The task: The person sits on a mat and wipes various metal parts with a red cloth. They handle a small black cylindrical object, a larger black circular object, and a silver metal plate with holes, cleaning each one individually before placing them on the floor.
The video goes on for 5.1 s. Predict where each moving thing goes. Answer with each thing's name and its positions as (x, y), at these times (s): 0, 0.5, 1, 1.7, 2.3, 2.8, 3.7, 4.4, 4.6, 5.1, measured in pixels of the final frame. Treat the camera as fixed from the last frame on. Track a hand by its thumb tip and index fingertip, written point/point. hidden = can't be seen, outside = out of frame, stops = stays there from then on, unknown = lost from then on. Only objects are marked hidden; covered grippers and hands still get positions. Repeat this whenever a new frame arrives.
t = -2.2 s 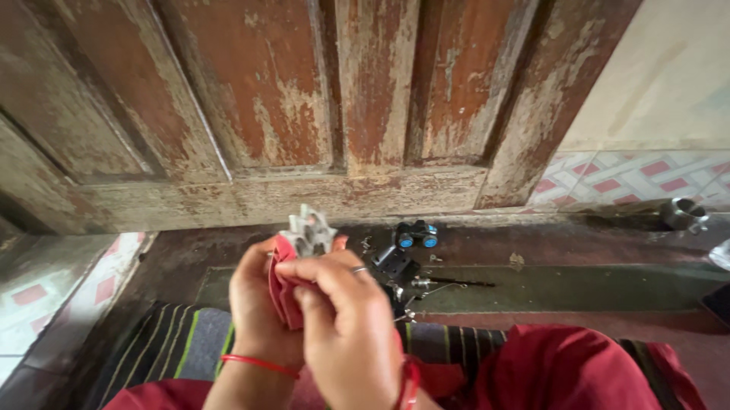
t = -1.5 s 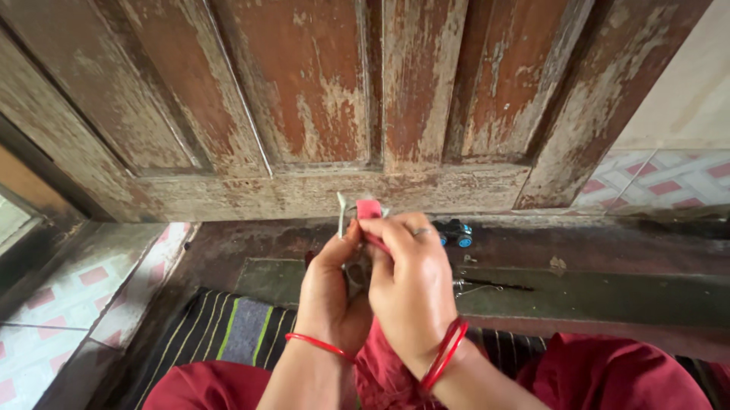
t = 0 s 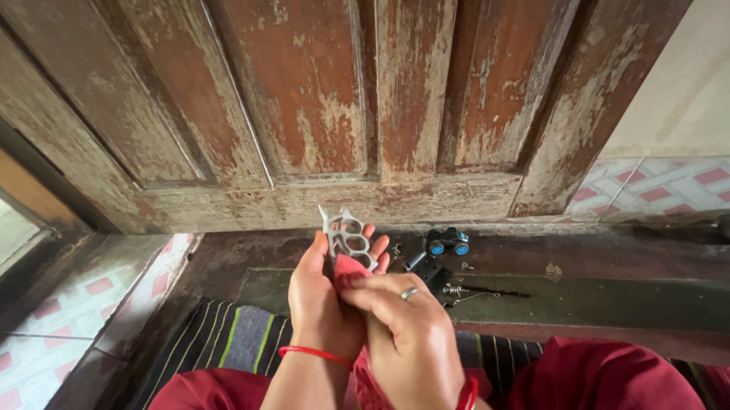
silver spiked metal plate with holes: (348, 243) (356, 247) (351, 224) (352, 232) (363, 237) (340, 218) (364, 244) (367, 244) (348, 215) (349, 222)
red cloth: (360, 342) (393, 343) (371, 346) (381, 369) (398, 370) (338, 309) (403, 335) (401, 345) (349, 320) (366, 371)
left hand: (318, 233)/(352, 227) (333, 220)/(358, 212) (331, 216)/(363, 205) (337, 230)/(369, 220) (342, 229)/(376, 221) (313, 203)/(355, 202) (312, 220)/(384, 207) (312, 209)/(384, 193) (271, 207)/(355, 199) (297, 218)/(343, 199)
right hand: (368, 303)/(351, 292) (385, 207)/(371, 180) (365, 266)/(355, 253) (361, 241)/(353, 234) (367, 233)/(362, 227) (350, 282)/(336, 268) (378, 181)/(368, 169) (380, 196)/(372, 187) (363, 282)/(342, 260) (368, 265)/(342, 244)

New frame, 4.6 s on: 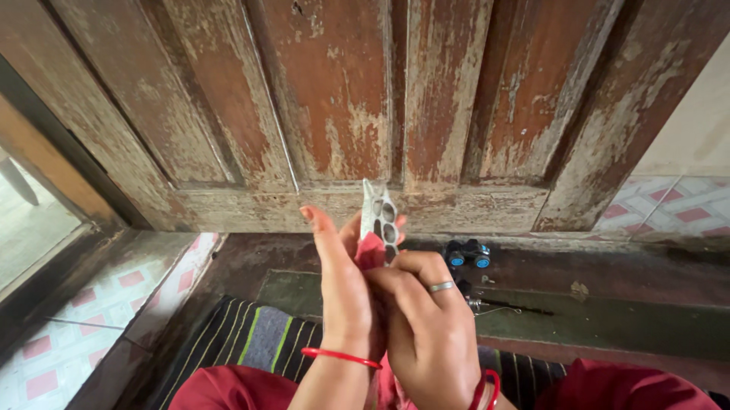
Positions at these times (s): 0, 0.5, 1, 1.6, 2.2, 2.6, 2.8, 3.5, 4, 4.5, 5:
silver spiked metal plate with holes: (381, 227) (380, 234) (390, 252) (396, 250) (382, 241) (344, 235) (375, 253) (354, 268) (317, 238) (326, 250) (329, 234)
red cloth: (382, 330) (397, 382) (411, 352) (442, 366) (439, 359) (423, 409) (431, 361) (420, 383) outside outside outside
left hand: (309, 216)/(387, 212) (331, 227)/(374, 211) (379, 223)/(385, 196) (389, 237)/(394, 210) (384, 224)/(387, 203) (341, 233)/(346, 212) (369, 238)/(371, 219) (351, 254)/(353, 231) (304, 239)/(326, 231) (318, 215)/(338, 201) (300, 230)/(333, 222)
right hand: (397, 294)/(377, 271) (401, 277)/(378, 255) (401, 214)/(386, 204) (408, 195)/(398, 192) (399, 180)/(390, 181) (371, 257)/(356, 259) (391, 192)/(378, 191) (372, 225)/(357, 222) (343, 295)/(329, 289) (351, 252)/(331, 238) (338, 279)/(320, 271)

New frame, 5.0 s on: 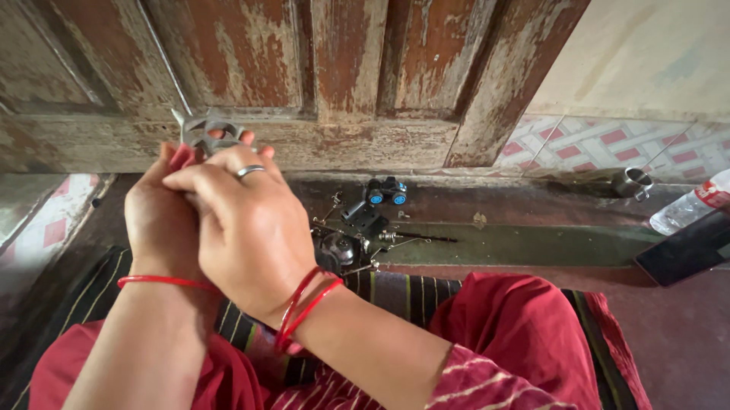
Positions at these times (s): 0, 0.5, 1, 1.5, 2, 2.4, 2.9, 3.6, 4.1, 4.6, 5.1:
silver spiked metal plate with holes: (208, 151) (213, 158) (232, 170) (239, 182) (239, 192) (220, 185) (211, 183) (242, 232) (255, 241) (257, 247) (252, 216)
red cloth: (279, 336) (289, 315) (306, 293) (284, 295) (289, 317) (290, 312) (293, 325) (314, 293) (311, 298) (307, 320) (290, 333)
left hand: (168, 146)/(211, 136) (181, 131)/(220, 124) (214, 147)/(241, 135) (204, 165)/(231, 156) (196, 158)/(248, 163) (181, 167)/(209, 154) (182, 187)/(219, 168) (216, 222)/(245, 206) (231, 225)/(257, 214) (245, 223)/(255, 220) (221, 214)/(239, 206)
right hand: (211, 195)/(183, 186) (250, 156)/(239, 134) (251, 122)/(238, 99) (282, 163)/(275, 154) (269, 179)/(269, 169) (253, 181)/(242, 170) (243, 247)/(201, 234) (275, 193)/(256, 185) (294, 188)/(273, 187) (273, 220)/(249, 212) (250, 237)/(228, 234)

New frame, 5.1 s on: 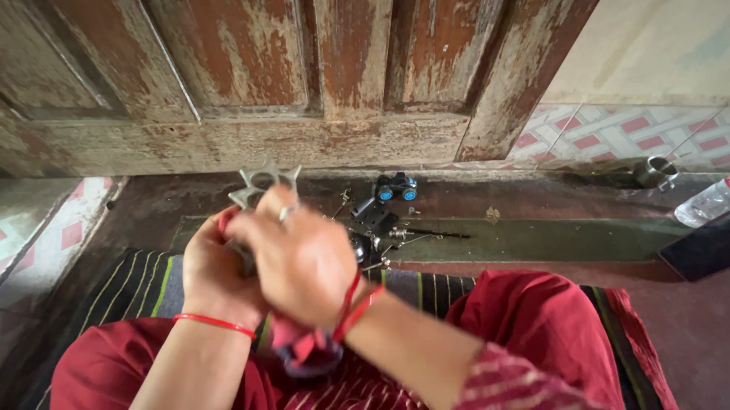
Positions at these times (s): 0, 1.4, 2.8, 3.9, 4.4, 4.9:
silver spiked metal plate with holes: (262, 214) (275, 254) (304, 245) (299, 241) hidden hidden
red cloth: (302, 336) (319, 309) (331, 314) (344, 276) (323, 253) (308, 266)
small silver cylindrical metal part: hidden hidden hidden (355, 264) (329, 239) hidden
left hand: (231, 212)/(248, 204) (250, 230)/(272, 225) (310, 250)/(294, 243) (333, 259)/(334, 251) (318, 223)/(333, 213) (286, 199)/(308, 183)
right hand: (259, 237)/(237, 235) (287, 193)/(281, 189) (355, 268)/(358, 262) (364, 243)/(365, 236) (329, 200)/(326, 197) (303, 179)/(299, 172)

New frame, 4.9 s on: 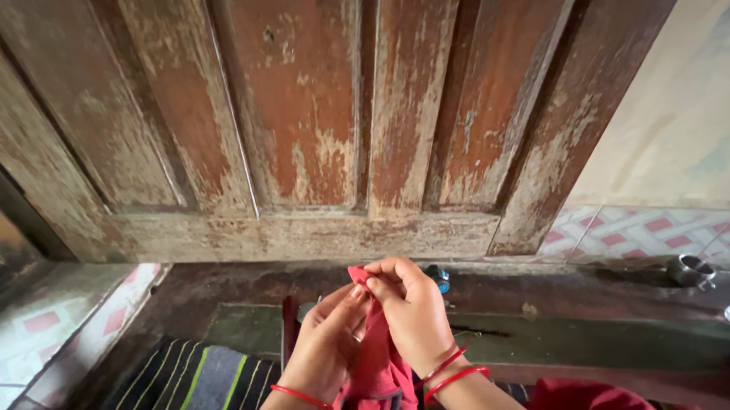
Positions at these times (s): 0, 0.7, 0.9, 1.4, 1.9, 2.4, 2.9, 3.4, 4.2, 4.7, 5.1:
red cloth: (376, 359) (347, 403) outside outside outside outside outside outside outside outside outside
left hand: (355, 294)/(371, 280) (311, 322)/(333, 305) (304, 321)/(327, 303) (295, 329)/(321, 303) (297, 333)/(326, 306) (298, 335)/(327, 309) (300, 334)/(329, 307) (297, 337)/(332, 309) (288, 336)/(321, 315) (291, 335)/(321, 320) (302, 336)/(325, 321)
right hand: (372, 278)/(369, 272) (334, 301)/(331, 299) (319, 317)/(310, 314) (318, 317)/(307, 316) (318, 319)/(310, 318) (325, 312)/(318, 310) (327, 310)/(323, 307) (330, 308)/(323, 307) (313, 334)/(303, 327) (309, 339)/(302, 330) (314, 342)/(306, 332)

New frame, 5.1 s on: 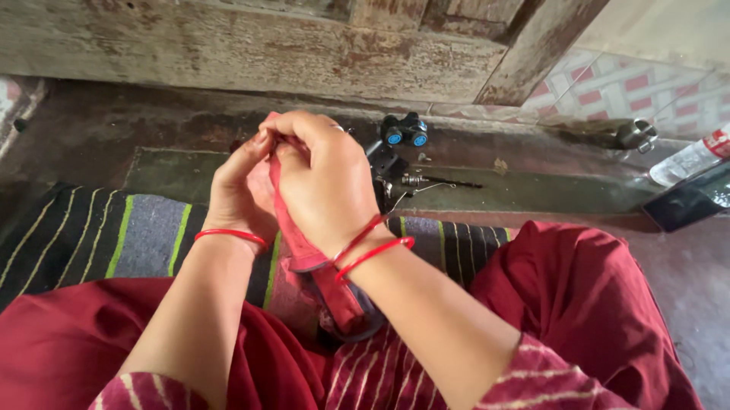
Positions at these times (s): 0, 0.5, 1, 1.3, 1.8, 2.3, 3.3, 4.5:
red cloth: (317, 256) (315, 263) (301, 257) (320, 262) (304, 262) (299, 248) (314, 260) (325, 264)
left hand: (265, 140)/(294, 127) (265, 144)/(293, 140) (268, 136)/(292, 140) (292, 148)/(314, 152) (285, 142)/(316, 144) (281, 144)/(304, 134) (302, 147)/(323, 155) (312, 164)/(328, 151)
right hand: (289, 144)/(275, 129) (300, 155)/(286, 137) (287, 152)/(276, 135) (309, 163)/(303, 154) (301, 156)/(287, 140) (291, 145)/(288, 126) (308, 167)/(311, 155) (314, 178)/(316, 170)

